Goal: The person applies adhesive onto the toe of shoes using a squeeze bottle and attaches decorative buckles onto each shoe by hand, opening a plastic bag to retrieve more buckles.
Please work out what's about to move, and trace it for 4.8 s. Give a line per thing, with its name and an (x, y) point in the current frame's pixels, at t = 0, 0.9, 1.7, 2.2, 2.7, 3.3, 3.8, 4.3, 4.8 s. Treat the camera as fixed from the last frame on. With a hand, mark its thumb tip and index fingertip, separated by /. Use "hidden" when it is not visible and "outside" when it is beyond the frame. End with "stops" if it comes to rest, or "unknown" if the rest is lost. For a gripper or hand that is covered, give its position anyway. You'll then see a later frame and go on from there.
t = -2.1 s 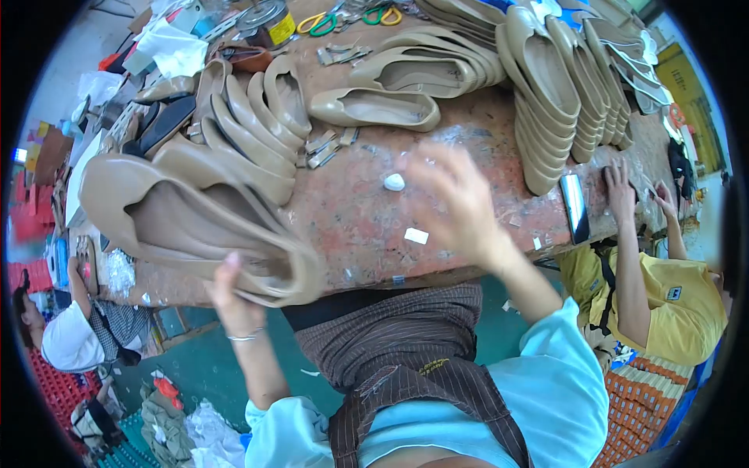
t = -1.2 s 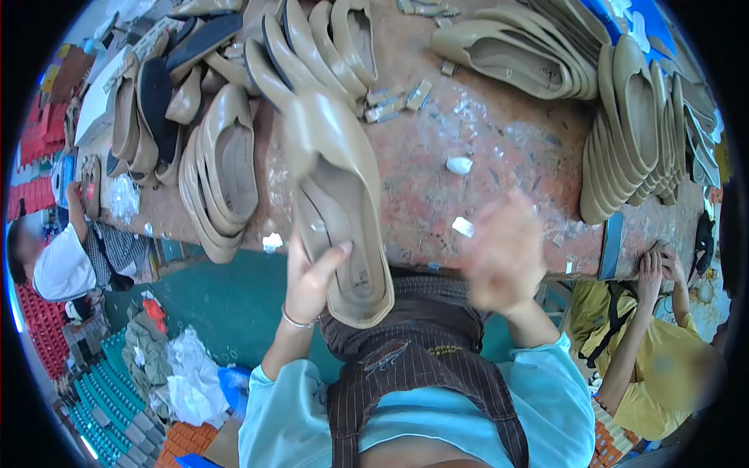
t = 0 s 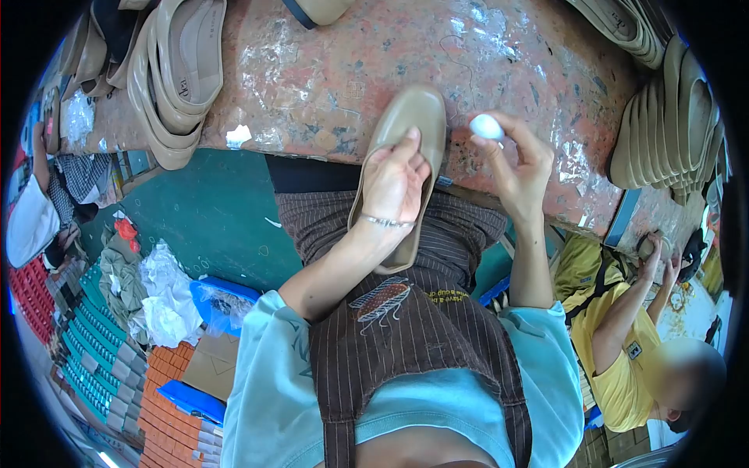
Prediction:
small white glue bottle: (487, 128) (453, 156) (451, 156) (540, 122) (534, 72) (540, 74) stops
beige decorative buckle: hidden hidden hidden hidden hidden (468, 111) (429, 139) (393, 143) hidden
left hand: (409, 131)/(417, 127) (423, 162)/(422, 145) (422, 164)/(421, 148) (423, 167)/(416, 157) (416, 162)/(403, 165) (410, 163)/(409, 164) (413, 160)/(418, 149) (411, 140)/(416, 131) unknown
right hand: (478, 136)/(484, 118) (454, 164)/(459, 148) (452, 165)/(459, 152) (528, 131)/(534, 122) (539, 84)/(566, 69) (482, 112)/(476, 102) (442, 139)/(438, 135) (456, 151)/(466, 150) (665, 187)/(697, 207)

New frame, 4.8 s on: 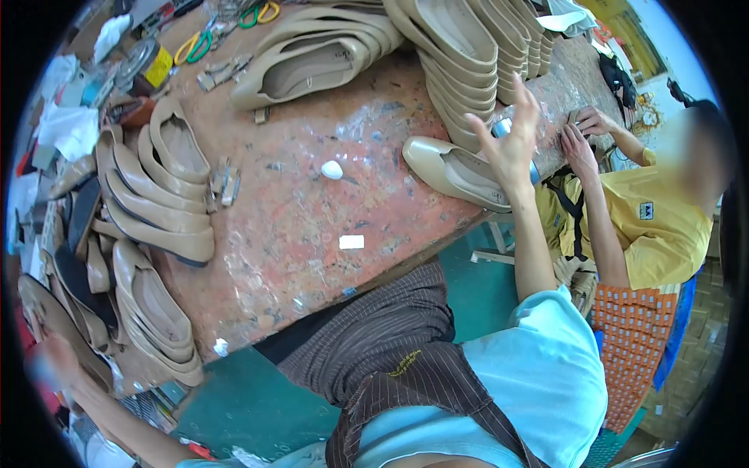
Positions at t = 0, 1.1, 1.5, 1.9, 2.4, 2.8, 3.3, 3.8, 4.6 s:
beige flat shoe: (64, 331) (60, 309) stops
stack of beige shoes: (322, 53) (304, 49) (173, 102) (160, 317) (162, 317) (160, 311) stops
clear plastic buckle bag: hidden hidden hidden hidden outside outside outside outside (233, 122)
beige flat shoe: (298, 70) (297, 61) (206, 171) (147, 313) stops
left hand: (47, 336)/(45, 320) (139, 328)/(112, 313) (183, 340)/(101, 266) (172, 348)/(166, 335) (162, 340)/(135, 341) (286, 290)/(262, 272) (290, 285)/(278, 272) (284, 285)/(273, 271) (221, 133)/(214, 125)
right hand: (481, 114)/(517, 81) (341, 23)/(329, 2) (154, 97)/(157, 62) (252, 353)/(234, 334) (290, 86)/(284, 74) (250, 13)/outside outside outside (239, 126)/(231, 107)

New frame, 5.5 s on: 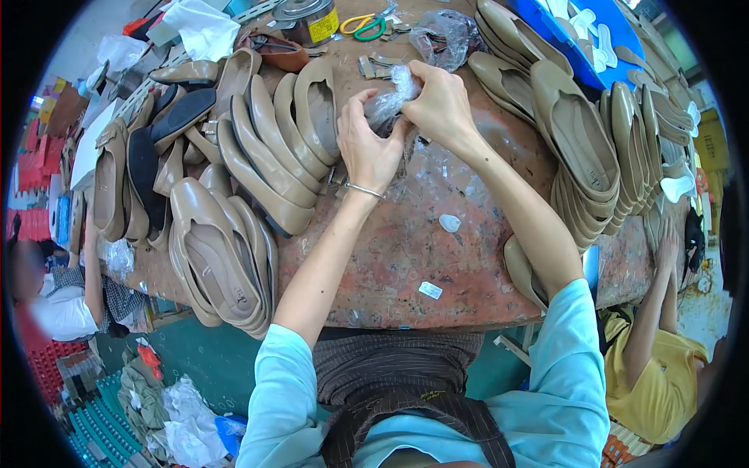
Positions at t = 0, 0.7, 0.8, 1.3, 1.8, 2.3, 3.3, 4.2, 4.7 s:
clear plastic buckle bag: (391, 105) (395, 112) (402, 111) (408, 147) (387, 102) (383, 88) (408, 61) (272, 384) (324, 415)
left hand: (401, 119)/(372, 94) (395, 129)/(365, 96) (385, 139)/(362, 105) (366, 134)/(364, 137) (363, 112)/(353, 81) (349, 69)/(340, 83) (345, 34)/(349, 26) (274, 374)/(276, 376) (322, 408)/(321, 404)
right hand: (411, 100)/(409, 82) (418, 106)/(415, 92) (441, 90)/(437, 79) (437, 102)/(433, 104) (449, 96)/(445, 82) (408, 58)/(416, 82) (469, 24)/(465, 23) (351, 350)/(336, 342) (321, 352)/(313, 349)

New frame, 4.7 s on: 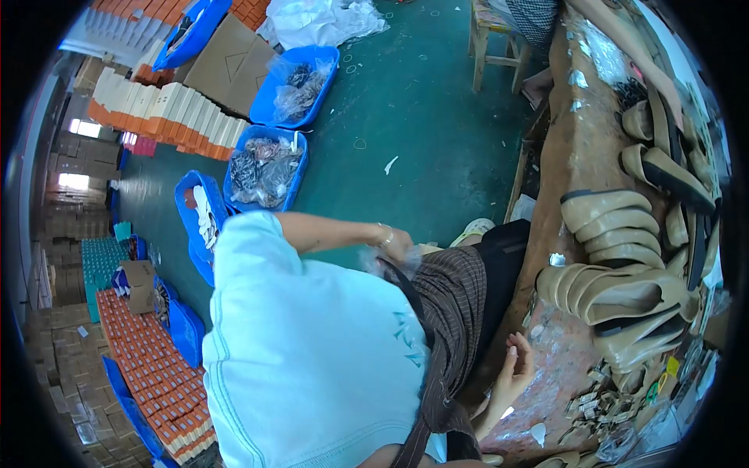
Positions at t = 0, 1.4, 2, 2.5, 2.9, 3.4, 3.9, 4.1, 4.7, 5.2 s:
small white glue bottle: (538, 433) (538, 433) (538, 433) (538, 433) (538, 433) (535, 436) (522, 412) (525, 409) (528, 406) (531, 406)
stack of beige shoes: (614, 292) (614, 292) (582, 308) (596, 301) (584, 307) stops
beige flat shoe: (634, 295) (634, 295) (599, 312) (622, 299) (545, 386) (520, 395) (517, 383) stops
left hand: (401, 261)/(399, 254) outside (599, 324)/(604, 280) (621, 295)/(620, 292) (538, 377)/(542, 369) (512, 399)/(527, 388) (539, 380)/(540, 385) (531, 385)/(532, 385) (522, 386)/(527, 383) (523, 386)/(527, 384)
right hand: (514, 348)/(517, 336) (613, 327)/(601, 315) (568, 330)/(602, 329) (597, 343)/(603, 342) (534, 439)/(534, 445) (537, 426)/(537, 431) (516, 408)/(524, 410) (519, 405)/(527, 408) stops

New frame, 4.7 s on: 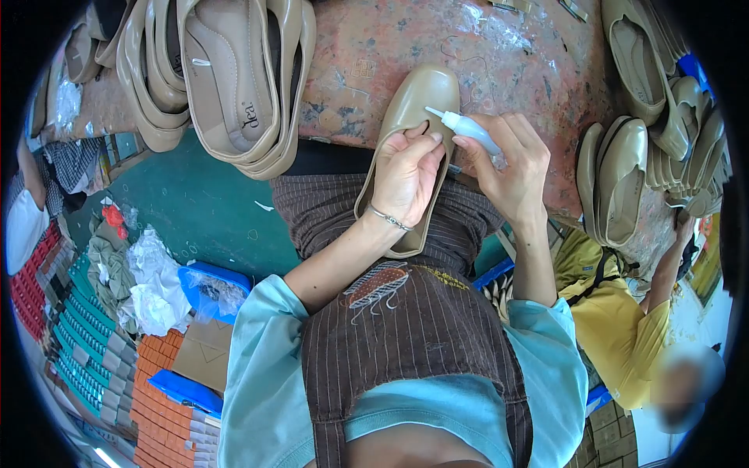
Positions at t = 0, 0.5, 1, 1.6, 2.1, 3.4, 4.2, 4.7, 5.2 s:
small white glue bottle: (468, 130) (465, 128) (516, 93) (497, 43) (497, 43) (497, 43) (501, 45) (557, 110) (496, 134)
beige flat shoe: (410, 158) (410, 158) (410, 159) (411, 158) (407, 160) (392, 170) hidden hidden hidden
beige decorative buckle: hidden hidden hidden hidden (474, 114) (418, 126) hidden hidden hidden
beige flat shoe: (229, 73) (229, 73) (229, 73) (229, 73) (229, 73) (229, 73) (218, 42) (420, 171) (418, 163)
left hand: (432, 131)/(428, 121) (432, 131)/(429, 121) (430, 133)/(423, 125) (431, 134)/(420, 128) (427, 130)/(422, 121) (406, 128)/(422, 111) (199, 70)/(184, 75) (386, 180)/(384, 139) (450, 151)/(441, 114)
right hand: (462, 137)/(474, 124) (462, 134)/(474, 120) (503, 107)/(509, 95) (521, 14)/outside (496, 113)/(490, 105) (507, 125)/(513, 100) (491, 57)/(517, 34) (538, 110)/(547, 103) (489, 145)/(499, 125)

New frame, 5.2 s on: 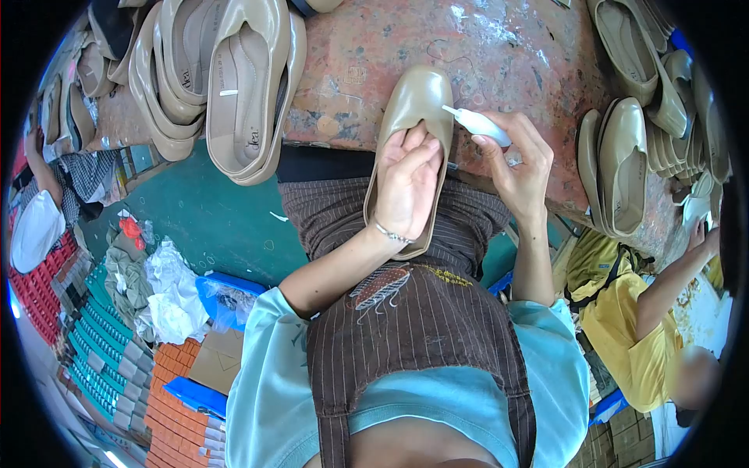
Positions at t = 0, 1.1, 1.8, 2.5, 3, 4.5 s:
small white glue bottle: (480, 124) (464, 120) (476, 122) (460, 115) (477, 117) (471, 33)
right hand: (477, 136)/(484, 116) (469, 130)/(477, 118) (479, 131)/(488, 120) (465, 123)/(471, 110) (483, 127)/(488, 115) (460, 109)/(460, 93)

